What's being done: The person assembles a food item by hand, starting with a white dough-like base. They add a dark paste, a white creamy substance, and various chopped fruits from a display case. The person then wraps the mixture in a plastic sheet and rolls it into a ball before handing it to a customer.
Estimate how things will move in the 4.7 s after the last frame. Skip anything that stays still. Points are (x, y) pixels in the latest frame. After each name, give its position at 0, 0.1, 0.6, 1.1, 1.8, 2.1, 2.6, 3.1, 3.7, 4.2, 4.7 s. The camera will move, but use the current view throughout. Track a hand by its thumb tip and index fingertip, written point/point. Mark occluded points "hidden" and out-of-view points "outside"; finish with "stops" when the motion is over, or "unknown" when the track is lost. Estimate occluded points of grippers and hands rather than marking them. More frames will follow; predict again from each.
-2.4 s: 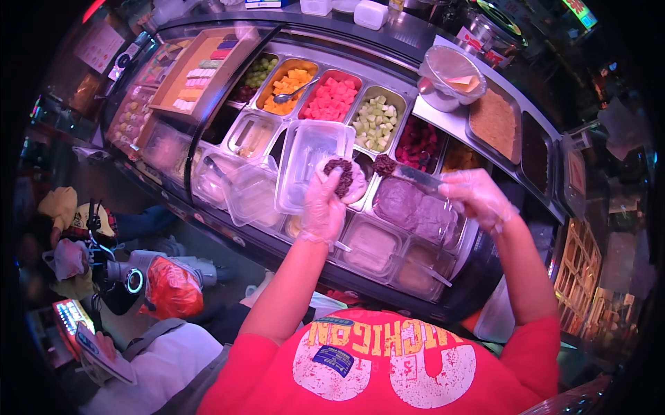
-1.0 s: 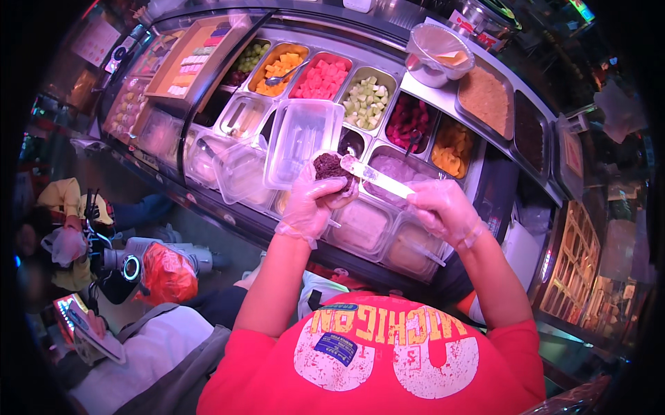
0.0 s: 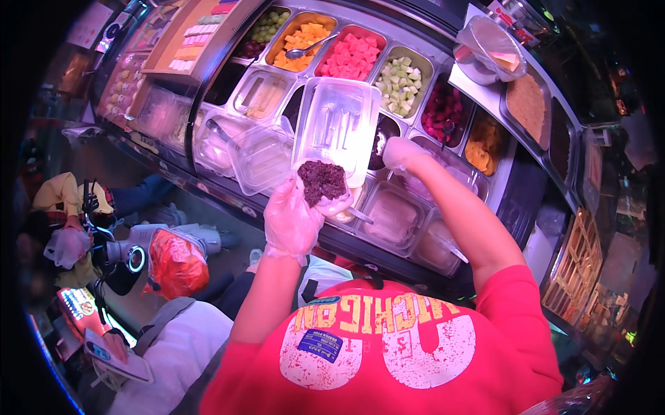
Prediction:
white dough base with fillings: (323, 184) (325, 179) (351, 149) (385, 141) (344, 154) (337, 157) (273, 188) (283, 241) (283, 248) (281, 240) (267, 236)
metal paste spatula: hidden hidden (427, 160) (434, 189) (391, 145) (382, 150) (376, 165) (376, 165) (376, 165) (376, 165) hidden
clear plastic lid: (453, 178) (453, 178) (453, 178) (453, 178) (453, 178) (453, 178) (453, 178) (453, 192) (445, 192) (472, 213) (439, 250)
left hand: (291, 183)/(316, 161) (292, 182)/(317, 156) (345, 171)/(345, 131) (407, 169)/(381, 125) (341, 154)/(336, 134) (337, 156)/(325, 137) (235, 206)/(251, 166) (242, 251)/(266, 216) (238, 255)/(266, 225) (233, 242)/(266, 215) (221, 238)/(252, 213)
right hand: (390, 162)/(390, 161) (393, 169)/(396, 168) (434, 170)/(434, 173) (434, 215)/(427, 209) (401, 159)/(399, 162) (385, 157)/(384, 162) (439, 225)/(437, 229) (421, 198)/(418, 195) (468, 203)/(468, 198) (481, 215)/(478, 206) (466, 236)/(467, 237)

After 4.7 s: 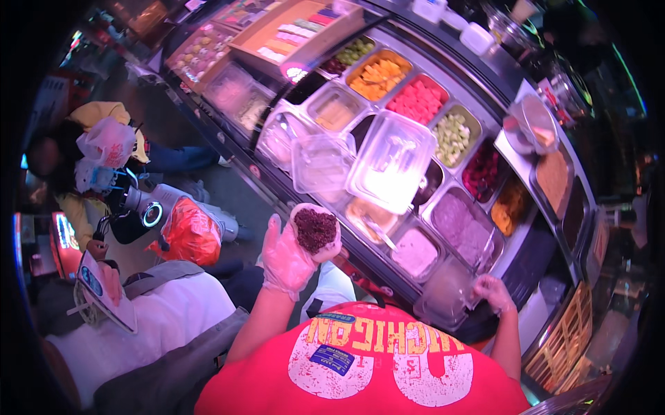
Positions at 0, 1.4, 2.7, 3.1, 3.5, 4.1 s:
white dough base with fillings: (315, 229) (268, 192) (377, 250) (405, 281) (391, 281) (376, 255)
metal cream spatula: (292, 134) hidden (442, 276) (445, 303) (435, 293) (430, 272)
left hand: (271, 216)/(308, 205) (230, 182)/(263, 171) (337, 219)/(374, 224) (375, 256)/(407, 257) (355, 262)/(388, 259) (334, 234)/(374, 230)
right hand: (475, 288)/(476, 289) (298, 147)/(304, 139) (436, 280)/(426, 284) (428, 310)/(424, 301) (424, 300)/(426, 280) (423, 287)/(423, 275)

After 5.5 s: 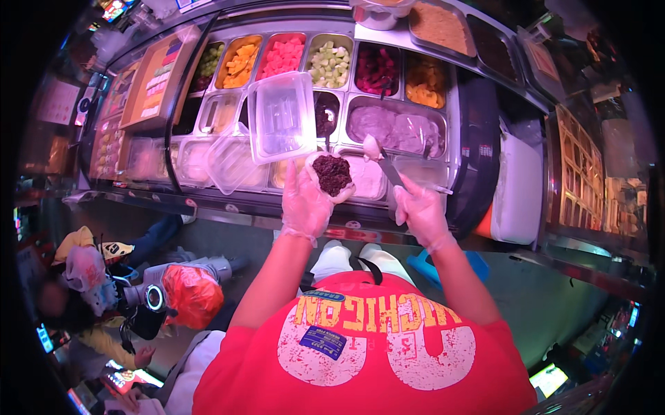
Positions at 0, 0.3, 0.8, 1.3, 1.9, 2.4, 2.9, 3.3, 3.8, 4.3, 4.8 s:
white dough base with fillings: (330, 174) (360, 161) (355, 158) (353, 147) (338, 140) (333, 159) (296, 189) (303, 190) (321, 159) (321, 153) (287, 165)
metal cream spatula: (388, 169) (376, 165) (374, 149) (373, 145) (349, 146) (347, 149) (362, 175) (364, 187) (367, 163) (363, 188) (382, 178)
left hand: (289, 160)/(326, 152) (306, 142)/(357, 135) (295, 135)/(351, 126) (293, 127)/(346, 115) (279, 134)/(329, 113) (264, 144)/(323, 127) (237, 184)/(285, 161) (247, 185)/(295, 164) (259, 152)/(316, 131) (262, 147)/(320, 126) (231, 166)/(278, 140)
right hand: (396, 192)/(390, 173) (392, 207)/(385, 176) (425, 186)/(402, 159) (419, 183)/(399, 154) (388, 186)/(370, 154) (400, 177)/(377, 155) (376, 184)/(376, 183) (371, 190)/(370, 194) (386, 199)/(384, 168) (403, 229)/(389, 203) (394, 192)/(390, 184)

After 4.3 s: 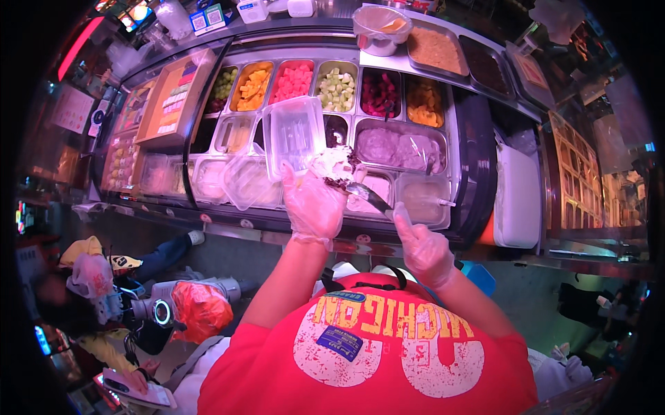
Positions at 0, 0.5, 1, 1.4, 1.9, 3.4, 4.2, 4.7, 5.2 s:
white dough base with fillings: (334, 168) (302, 180) (299, 202) (316, 190) (357, 169) (352, 181) (322, 177) (323, 186) (319, 194)
metal cream spatula: (373, 198) (389, 193) (363, 208) (387, 195) (392, 182) (392, 188) (367, 214) (379, 215) (379, 215)
left hand: (281, 162)/(332, 144) (251, 179)/(294, 157) (249, 199)/(293, 178) (266, 181)/(313, 166) (302, 153)/(354, 143) (306, 155)/(352, 149) (272, 168)/(313, 154) (266, 189)/(306, 165) (270, 206)/(304, 176)
right hand: (411, 235)/(397, 210) (400, 205)/(396, 199) (372, 215)/(373, 220) (404, 211)/(402, 214) (409, 230)/(403, 199) (427, 223)/(415, 202) (377, 220)/(381, 218) (426, 122)/(432, 119) (427, 114)/(427, 114)

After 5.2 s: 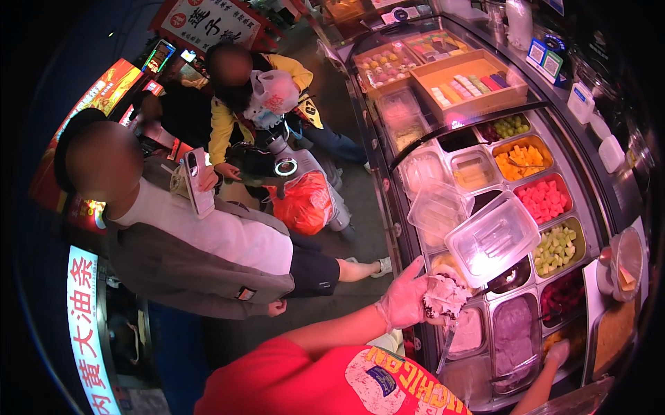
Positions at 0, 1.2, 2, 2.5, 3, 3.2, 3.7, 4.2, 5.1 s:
white dough base with fillings: (445, 297) (460, 303) (491, 287) (500, 285) (523, 292) (519, 292) (521, 294) (532, 289) (519, 274)
orange fruit slice: hidden (549, 354) (495, 278) (502, 279) (523, 287) (519, 287) (521, 292) (534, 286) (516, 257)
red dragon fruit piece: hidden hidden hidden hidden hidden hidden hidden (556, 290) (521, 270)
left hand: (418, 255)/(458, 275) (436, 253)/(477, 283) (493, 260)/(509, 269) (509, 276)/(515, 273) (530, 282)/(533, 280) (527, 281)/(529, 280) (526, 275)/(532, 279) (538, 269)/(544, 276) (523, 269)/(528, 257)
right hand: (561, 342)/(561, 342) (554, 353)/(558, 347) (494, 295)/(498, 283) (535, 314)/(539, 309) (539, 318)/(536, 325) (548, 322)/(547, 327) (545, 313)/(540, 315) (552, 327)/(552, 323) (551, 332)/(554, 327)

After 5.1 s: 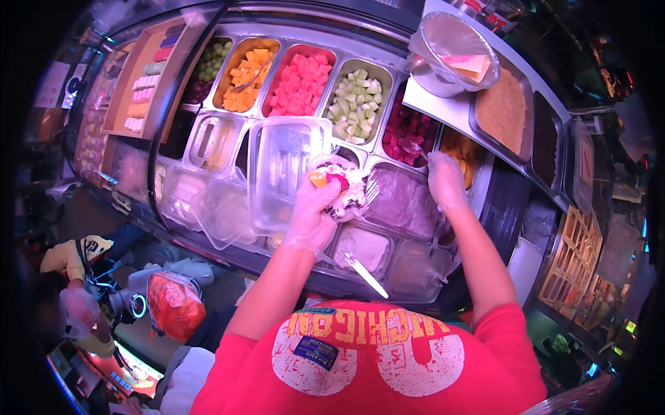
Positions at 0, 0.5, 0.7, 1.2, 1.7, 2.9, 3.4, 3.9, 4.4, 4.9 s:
white dough base with fillings: (341, 188) (285, 178) (287, 159) (293, 129) (269, 145) (239, 123) (224, 136) (214, 149) (218, 163) (219, 165)
orange fruit slice: (320, 179) (268, 178) (270, 158) (281, 131) (262, 150) (229, 123) (217, 136) (204, 152) (208, 166) (207, 169)
red dragon fruit piece: (338, 182) (286, 174) (290, 152) (295, 121) (272, 142) (237, 113) (223, 126) (210, 142) (215, 155) (215, 159)
green melon piece: hidden hidden hidden hidden hidden (248, 124) (233, 141) (220, 155) (226, 171) (225, 177)
watermelon piece: hidden hidden hidden hidden hidden (280, 83) (251, 110) (223, 141) (229, 154) (230, 160)
metal spoon: (247, 83) (247, 83) (247, 83) (247, 83) (247, 83) (247, 83) (247, 83) (254, 88) (274, 62) (272, 77)
left hand: (338, 183)/(333, 161) (295, 184)/(284, 157) (285, 159)/(282, 136) (255, 120)/(287, 110) (240, 139)/(267, 126) (205, 115)/(234, 102) (197, 128)/(218, 115) (184, 144)/(209, 132) (183, 157)/(211, 143) (184, 157)/(212, 143)
right hand: (433, 166)/(432, 158) (340, 122)/(339, 118) (341, 118)/(339, 110) (301, 163)/(289, 145) (267, 158)/(269, 147) (286, 86)/(285, 74) (228, 114)/(225, 107) (270, 79)/(279, 71) (293, 62)/(292, 59) (279, 70)/(286, 67)

